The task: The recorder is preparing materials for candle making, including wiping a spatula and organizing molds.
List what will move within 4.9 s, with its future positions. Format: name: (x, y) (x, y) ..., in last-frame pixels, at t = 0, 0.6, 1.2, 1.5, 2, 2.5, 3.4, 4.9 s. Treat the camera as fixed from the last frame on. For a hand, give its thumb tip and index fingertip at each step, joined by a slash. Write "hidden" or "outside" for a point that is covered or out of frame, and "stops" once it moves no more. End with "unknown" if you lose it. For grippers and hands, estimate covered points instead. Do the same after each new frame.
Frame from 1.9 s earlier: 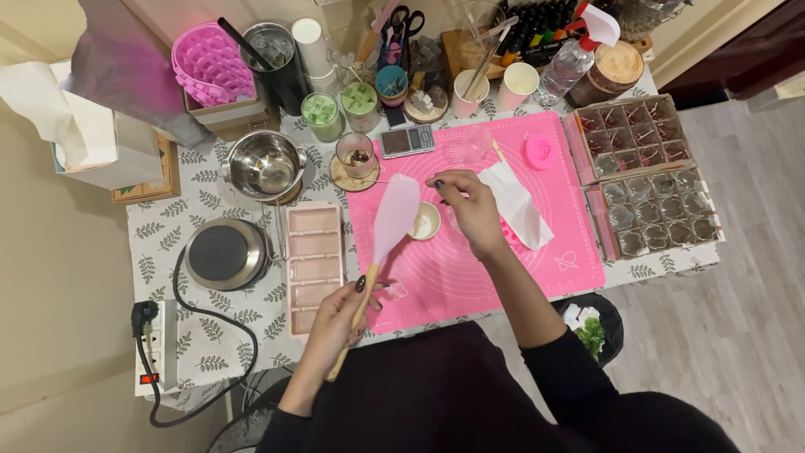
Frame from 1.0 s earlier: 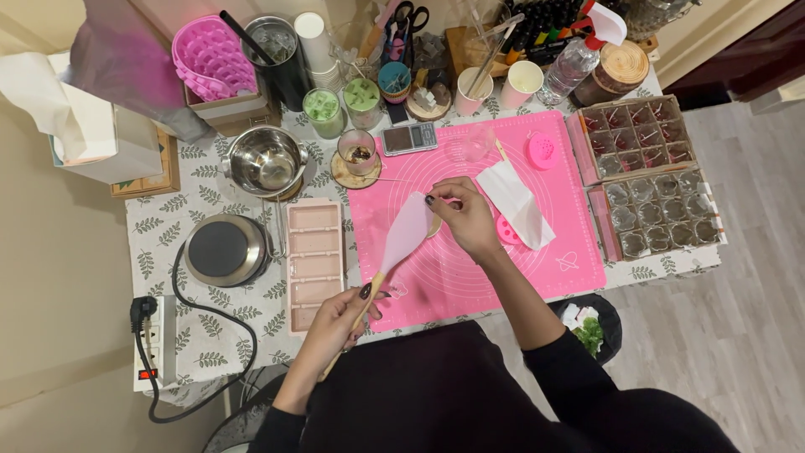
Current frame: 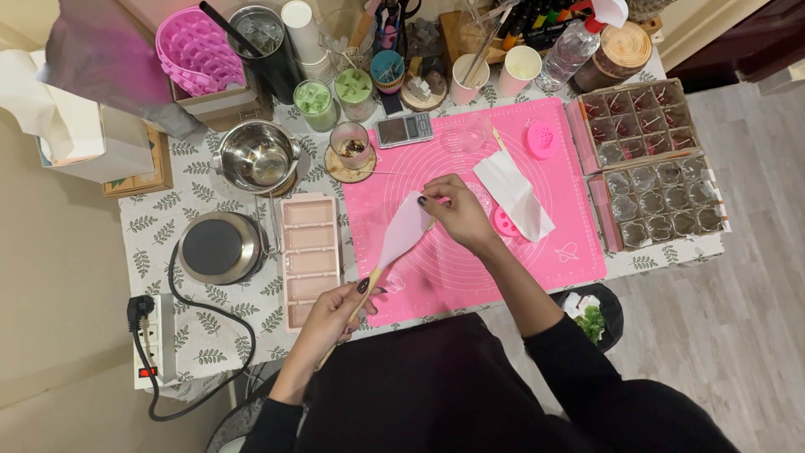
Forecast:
right hand: (423, 201)/(422, 199) (419, 203)/(416, 204) (432, 204)/(428, 201) (427, 219)/(424, 208) (430, 215)/(427, 207) (432, 219)/(426, 207) (421, 214)/(416, 205) (411, 232)/(405, 220)

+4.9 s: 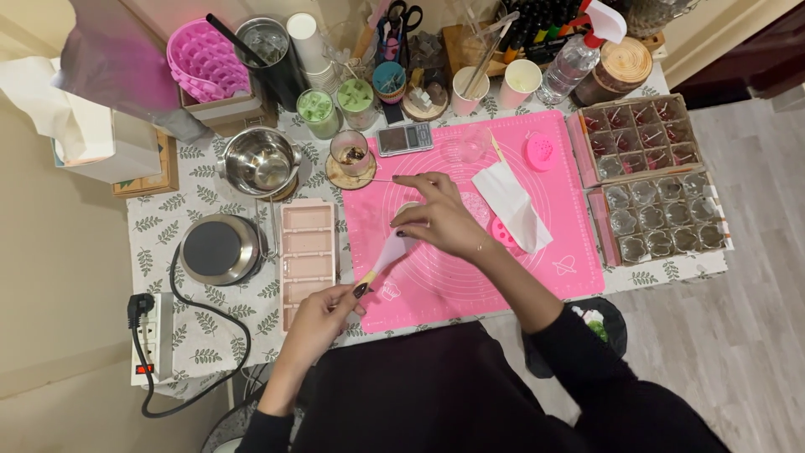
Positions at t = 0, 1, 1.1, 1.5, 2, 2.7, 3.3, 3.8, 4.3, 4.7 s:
pink silicone spatula with wooden handle: (377, 267) (363, 263) (365, 263) (372, 252) (403, 240) (421, 249) (384, 264) (303, 294) (353, 316) (402, 337)
white paper tissue: (512, 206) (512, 206) (512, 206) (521, 199) (511, 180) (447, 186) (413, 179) (400, 185) (413, 233) (490, 228)
left hand: (356, 294)/(367, 290) (343, 297)/(354, 302) (345, 296)/(355, 301) (352, 283)/(362, 296) (384, 270)/(394, 284) (404, 275)/(425, 278) (364, 287)/(380, 306) (261, 327)/(273, 347) (335, 315)/(328, 349) (371, 348)/(361, 385)
right hand: (402, 239)/(396, 226) (424, 224)/(423, 214) (416, 222)/(422, 220) (483, 205)/(495, 186) (519, 200)/(521, 196) (458, 207)/(456, 196) (417, 195)/(412, 206) (407, 189)/(399, 211) (388, 241)/(376, 249) (471, 236)/(474, 250)

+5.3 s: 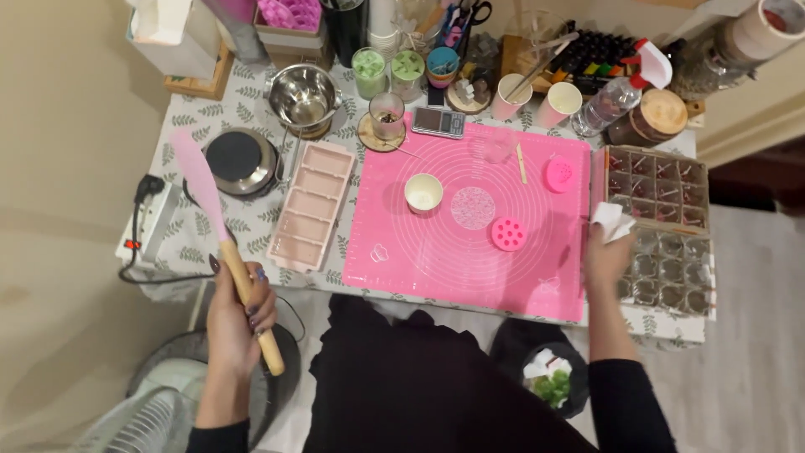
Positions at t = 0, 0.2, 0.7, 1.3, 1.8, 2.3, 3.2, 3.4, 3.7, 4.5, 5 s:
pink silicone spatula with wooden handle: (220, 233) (243, 248) (226, 274) (194, 221) (187, 183) (183, 177) (180, 178) (180, 176) (180, 174) (181, 171) (175, 176)
white paper tissue: (611, 223) (578, 226) stops
left hand: (220, 262)/(253, 277) (241, 282)/(273, 290) (254, 297)/(277, 312) (199, 246)/(219, 268) (189, 207)/(204, 233) (184, 202)/(200, 226) (179, 203)/(194, 229) (179, 200)/(195, 226) (179, 197)/(195, 225) (180, 195)/(196, 220) (176, 198)/(193, 226)
right hand: (599, 230)/(618, 230) (560, 231)/(595, 214) (379, 280)/(370, 279) (330, 231)/(330, 206) (317, 210)/(323, 182) (318, 203)/(318, 183) (321, 182)/(324, 164) (328, 179)/(332, 159) (324, 179)/(328, 165) (327, 173)/(325, 163) (321, 166)/(325, 162)

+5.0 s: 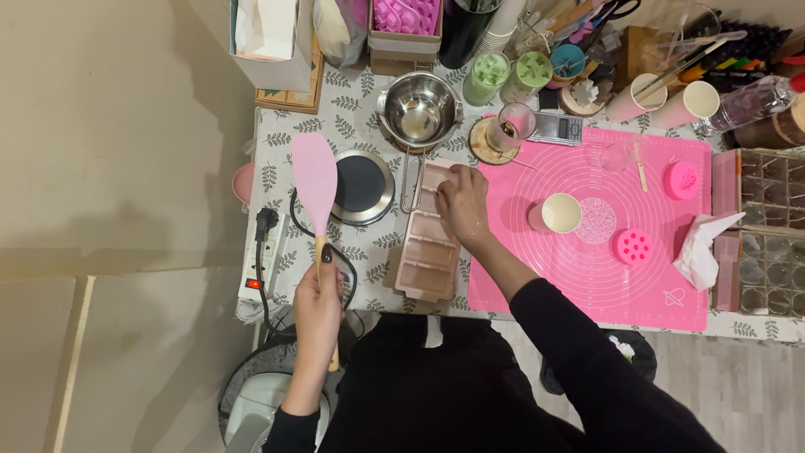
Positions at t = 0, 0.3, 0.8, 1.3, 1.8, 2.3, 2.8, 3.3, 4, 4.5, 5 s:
pink silicone spatula with wooden handle: (320, 230) (321, 227) (323, 233) (379, 233) (374, 249) (371, 248) (366, 251) (351, 253) (328, 249) (331, 247) (322, 250)
left hand: (326, 256)/(341, 283) (327, 257)/(341, 279) (330, 262)/(344, 286) (379, 262)/(386, 290) (378, 279)/(385, 305) (375, 278)/(382, 301) (368, 278)/(376, 305) (354, 282)/(364, 306) (334, 279)/(345, 303) (337, 278)/(348, 300) (329, 280)/(343, 303)
right hand: (439, 196)/(443, 191) (442, 199)/(444, 193) (478, 203)/(480, 197) (576, 230)/(573, 223) (557, 221)/(558, 216) (562, 221)/(563, 216) (573, 214)/(571, 215) (476, 229)/(476, 227) (438, 246)/(437, 242) (436, 223)/(438, 220) (421, 215)/(427, 211)

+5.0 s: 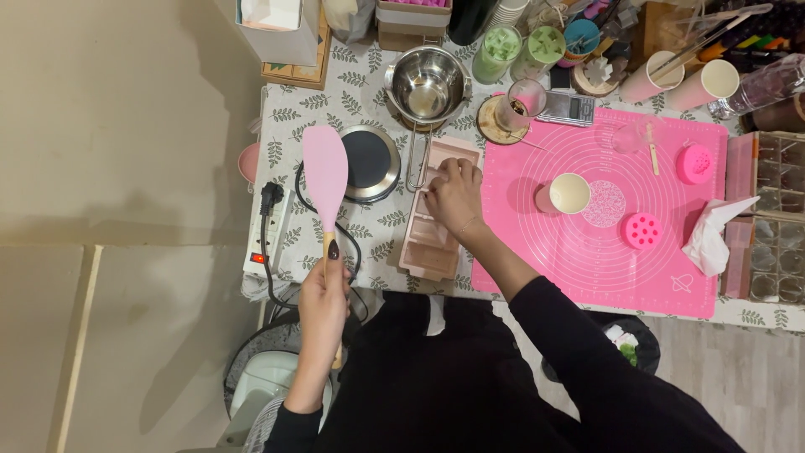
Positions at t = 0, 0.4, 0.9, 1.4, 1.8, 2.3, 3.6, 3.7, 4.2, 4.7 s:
pink silicone spatula with wooden handle: (328, 225) (329, 224) (325, 226) (325, 226) (338, 219) (354, 222) (367, 217) (367, 216) (368, 214) (393, 217)
left hand: (335, 255)/(348, 279) (333, 256)/(347, 279) (330, 257)/(344, 280) (333, 258)/(346, 280) (345, 255)/(357, 281) (367, 255)/(377, 282) (383, 251)/(391, 279) (384, 252)/(391, 277) (384, 252)/(392, 275) (401, 251)/(404, 277)
right hand: (429, 196)/(435, 192) (429, 196)/(437, 187) (429, 199)/(436, 194) (466, 207)/(469, 202) (494, 219)/(498, 216) (582, 209)/(579, 205) (557, 234)/(562, 222) (557, 235)/(561, 223) (559, 233)/(567, 219) (585, 207)/(583, 207)

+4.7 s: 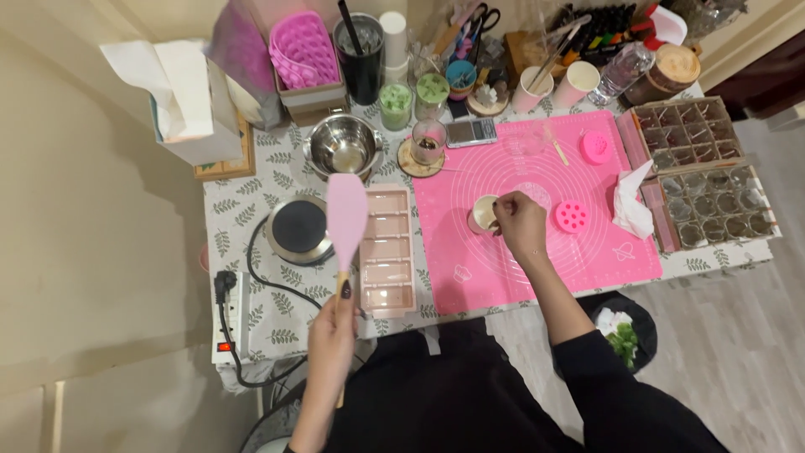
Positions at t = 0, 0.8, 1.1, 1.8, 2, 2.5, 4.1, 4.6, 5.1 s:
pink silicone spatula with wooden handle: (345, 266) (349, 183) (377, 7) (416, 38) stops
steel melting pot with long handle: (342, 148) (342, 148) (342, 148) (342, 148) (342, 148) (338, 157) (161, 345) hidden hidden
round wooden slice coaster: hidden hidden hidden hidden hidden hidden (334, 172) (333, 170) (576, 200)
left hand: (344, 293)/(356, 316) (379, 196)/(385, 189) outside (457, 39)/(447, 36) (507, 114)/(501, 114) (349, 250)/(350, 258) outside/(277, 452) unknown
right hand: (498, 204)/(497, 204) (497, 212)/(491, 218) (551, 185)/(542, 192) (574, 194)/(563, 191) (568, 183)/(562, 191) (458, 256)/(452, 266) (340, 180)/(342, 156) (334, 162)/(336, 140) (597, 212)/(597, 204)

